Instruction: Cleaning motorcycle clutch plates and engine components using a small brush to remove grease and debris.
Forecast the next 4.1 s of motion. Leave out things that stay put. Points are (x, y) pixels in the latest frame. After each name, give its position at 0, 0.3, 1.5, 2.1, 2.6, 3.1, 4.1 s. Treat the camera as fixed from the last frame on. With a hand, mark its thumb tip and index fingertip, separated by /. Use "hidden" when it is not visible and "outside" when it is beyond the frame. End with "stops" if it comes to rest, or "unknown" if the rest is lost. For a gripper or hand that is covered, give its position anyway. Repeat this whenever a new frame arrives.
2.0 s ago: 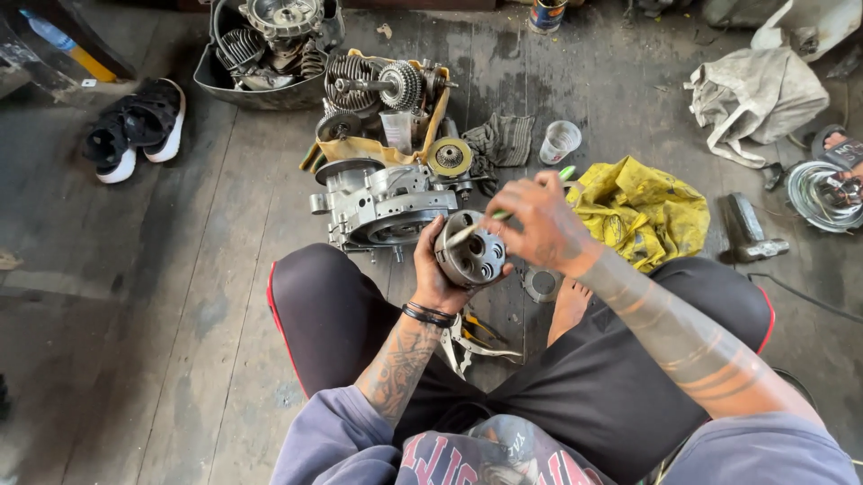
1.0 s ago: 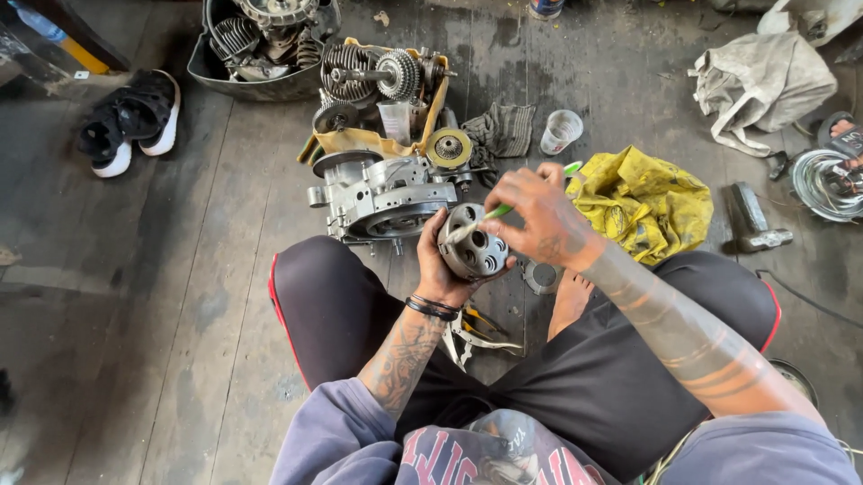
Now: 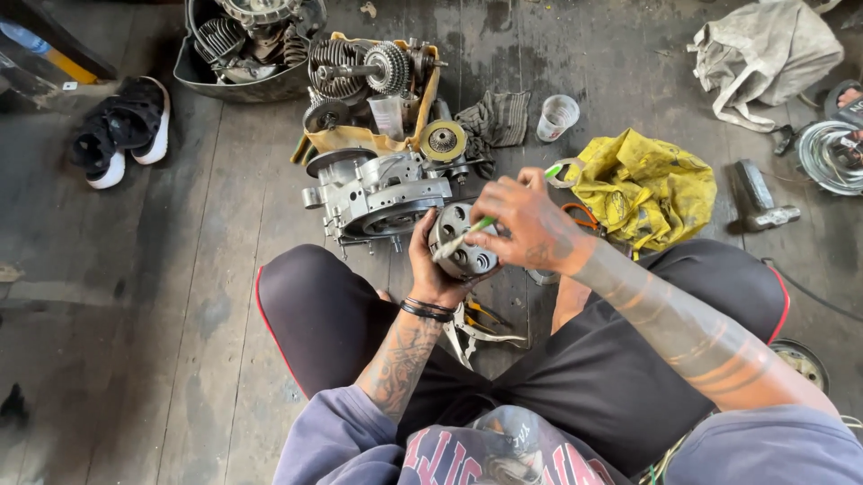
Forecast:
round metal clutch assembly: (462, 242) (460, 242) (465, 238) (466, 227) (455, 264) (429, 299) (477, 262)
green and white toothbrush: (494, 216) (501, 213) hidden (638, 228) (543, 255) (508, 273) (543, 281)
left hand: (423, 207)/(467, 210) (419, 208)/(466, 209) (420, 210)/(482, 201) (417, 209)/(485, 189) (399, 249)/(461, 221) (380, 282)/(434, 254) (437, 238)/(486, 226)

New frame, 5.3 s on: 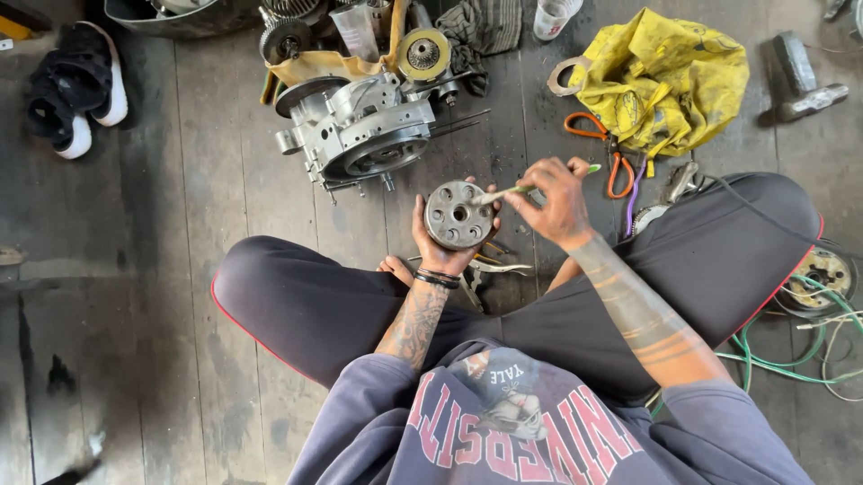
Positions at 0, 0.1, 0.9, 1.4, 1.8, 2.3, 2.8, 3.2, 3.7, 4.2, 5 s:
green and white toothbrush: (534, 186) (526, 195) (513, 207) (511, 203) (507, 211) (520, 189) (516, 194) (513, 199) (507, 210) (522, 185) (514, 188)
right hand: (501, 195)/(516, 192) (495, 205)/(509, 201) (486, 217)/(498, 210) (486, 212)/(496, 205) (482, 222)/(492, 214) (492, 199)/(503, 192) (488, 205)/(500, 197) (486, 207)/(496, 201) (479, 216)/(490, 208) (495, 192)/(505, 185) (489, 192)/(498, 188)

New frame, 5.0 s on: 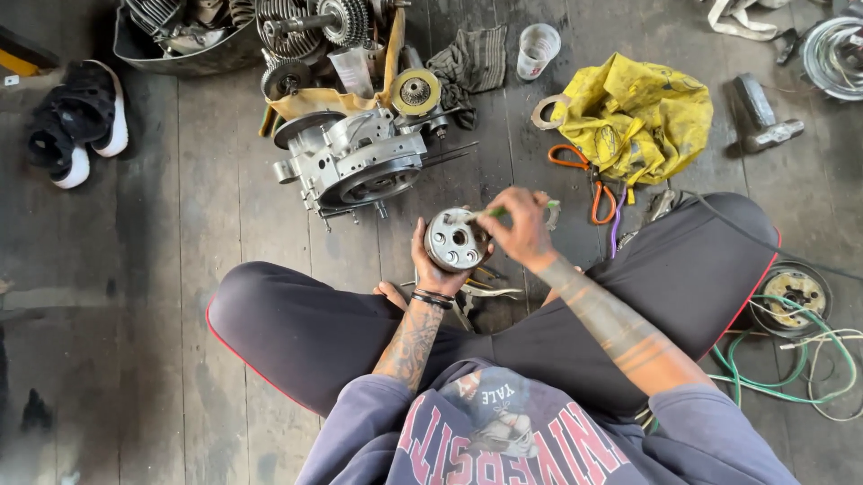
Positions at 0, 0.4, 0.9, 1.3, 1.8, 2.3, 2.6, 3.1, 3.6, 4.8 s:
round metal clutch assembly: (457, 240) (457, 241) (458, 242) (454, 235) (457, 241) (436, 243) (454, 245) (450, 245) stops
green and white toothbrush: (502, 210) (497, 215) (679, 72) (606, 134) (500, 223) (461, 249) (486, 217) (475, 252) (498, 221) (495, 222)
left hand: (417, 215)/(460, 207) (418, 220)/(459, 210) (421, 222)/(467, 208) (414, 213)/(464, 200) (413, 216)/(462, 204) (395, 224)/(440, 205) (418, 218)/(450, 209) (415, 221)/(452, 210) (417, 220)/(454, 211) (410, 221)/(452, 204)
right hand: (478, 214)/(487, 211) (474, 221)/(484, 217) (669, 67)/(679, 76) unknown

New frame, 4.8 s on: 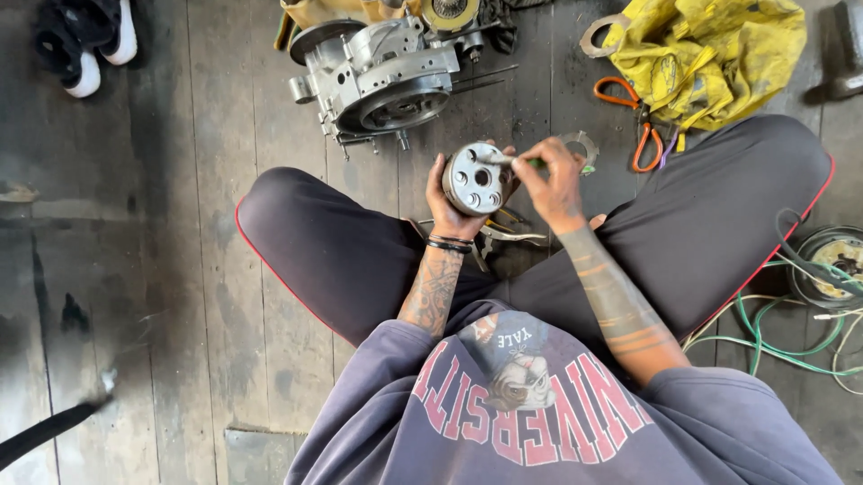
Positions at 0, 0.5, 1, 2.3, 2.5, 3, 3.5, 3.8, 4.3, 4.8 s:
round metal clutch assembly: (479, 178) (458, 175) (462, 174) (476, 175) (475, 172) (473, 176) (474, 174) (472, 174) (475, 179) (487, 193)
green and white toothbrush: (531, 162) (523, 188) (534, 172) (549, 160) (541, 168) (527, 175) (546, 158) (548, 156) (530, 174) (558, 185)
left hand: (437, 156)/(484, 140) (412, 159)/(464, 134) (414, 157)/(467, 132) (439, 150)/(485, 136) (437, 149)/(484, 134) (435, 153)/(480, 137) (437, 151)/(481, 138) (435, 153)/(477, 137) (439, 159)/(483, 143) (477, 162)/(490, 161)
right hand: (511, 164)/(518, 166) (501, 190)/(508, 191) (509, 177)/(518, 178) (519, 160)/(529, 167) (517, 164)/(525, 168) (505, 174)/(513, 179) (516, 160)/(523, 165) (517, 157)/(523, 162) (508, 177)/(516, 177) (512, 184)/(520, 188)

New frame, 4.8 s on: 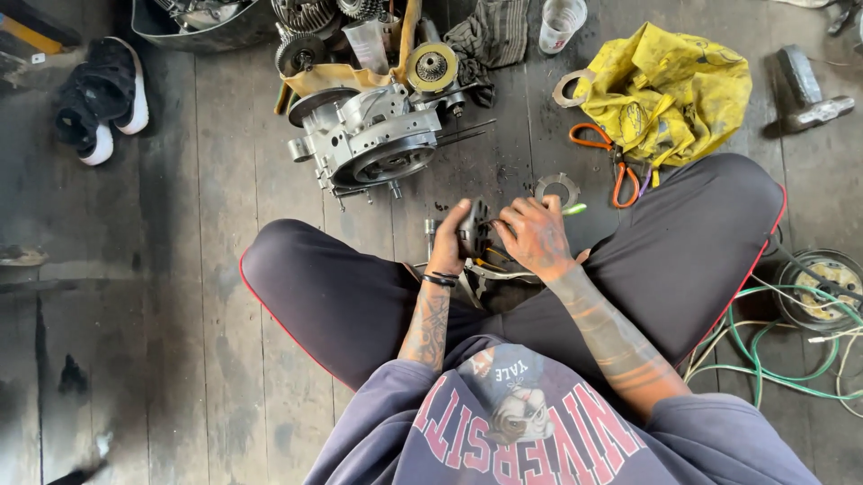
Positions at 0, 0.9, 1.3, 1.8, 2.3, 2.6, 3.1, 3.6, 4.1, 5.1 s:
round metal clutch assembly: (473, 229) (476, 233) (478, 239) (447, 225) (497, 249) (516, 250) (532, 249) (539, 234) (554, 241) (484, 233)
green and white toothbrush: (537, 218) hidden hidden (528, 207) (519, 225) (534, 225) (553, 220) (564, 212) (563, 209) (564, 164)
left hand: (462, 202)/(474, 200) (488, 215)/(480, 206) (489, 218)/(479, 205) (429, 204)/(447, 195) (524, 265)/(494, 210) (532, 256)/(501, 205) (492, 220)/(511, 225) (541, 230)/(514, 200) (489, 210)/(505, 209) (428, 202)/(498, 190)
right hand: (495, 220)/(502, 223) (501, 245)/(496, 229) (507, 243)/(503, 248) (519, 213)/(516, 217) (507, 225)/(494, 229) (536, 231)/(523, 227) (553, 236)/(537, 206) (565, 225)/(553, 195) (582, 225)/(553, 205) (544, 168)/(546, 157)

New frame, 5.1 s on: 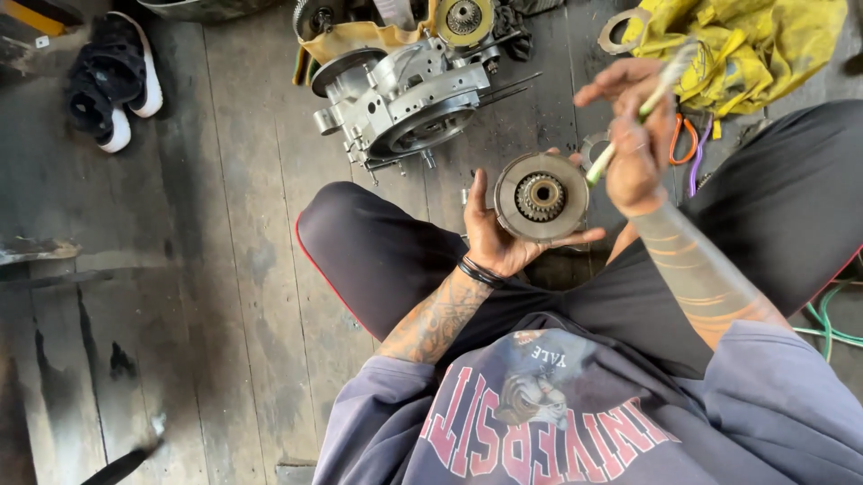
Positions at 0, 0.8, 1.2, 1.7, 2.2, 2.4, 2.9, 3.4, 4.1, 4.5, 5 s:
round metal clutch assembly: (541, 197) (525, 176) (513, 185) (509, 187) (509, 195) (509, 195) (509, 194) (507, 192) (507, 191) (524, 204) (502, 188)
green and white toothbrush: (642, 115) (607, 118) (582, 168) (601, 135) (570, 162) (568, 164) (571, 162) (570, 165) (594, 148) (590, 157) (603, 142)
left hand: (480, 167)/(554, 149) (490, 154)/(532, 133) (473, 163)/(515, 141) (471, 168)/(511, 144) (468, 177)/(510, 151) (467, 177)/(509, 151) (465, 175)/(509, 148) (464, 174)/(506, 147) (474, 173)/(511, 148) (503, 182)/(532, 163) (479, 170)/(503, 153)
right hand: (617, 121)/(620, 108) (573, 143)/(564, 136) (567, 170)/(569, 171) (566, 153)/(571, 155) (545, 175)/(541, 173) (543, 178)/(540, 174) (543, 176)/(541, 174) (546, 177)/(544, 175) (562, 164)/(560, 154) (562, 179)/(556, 173) (570, 156)/(565, 152)

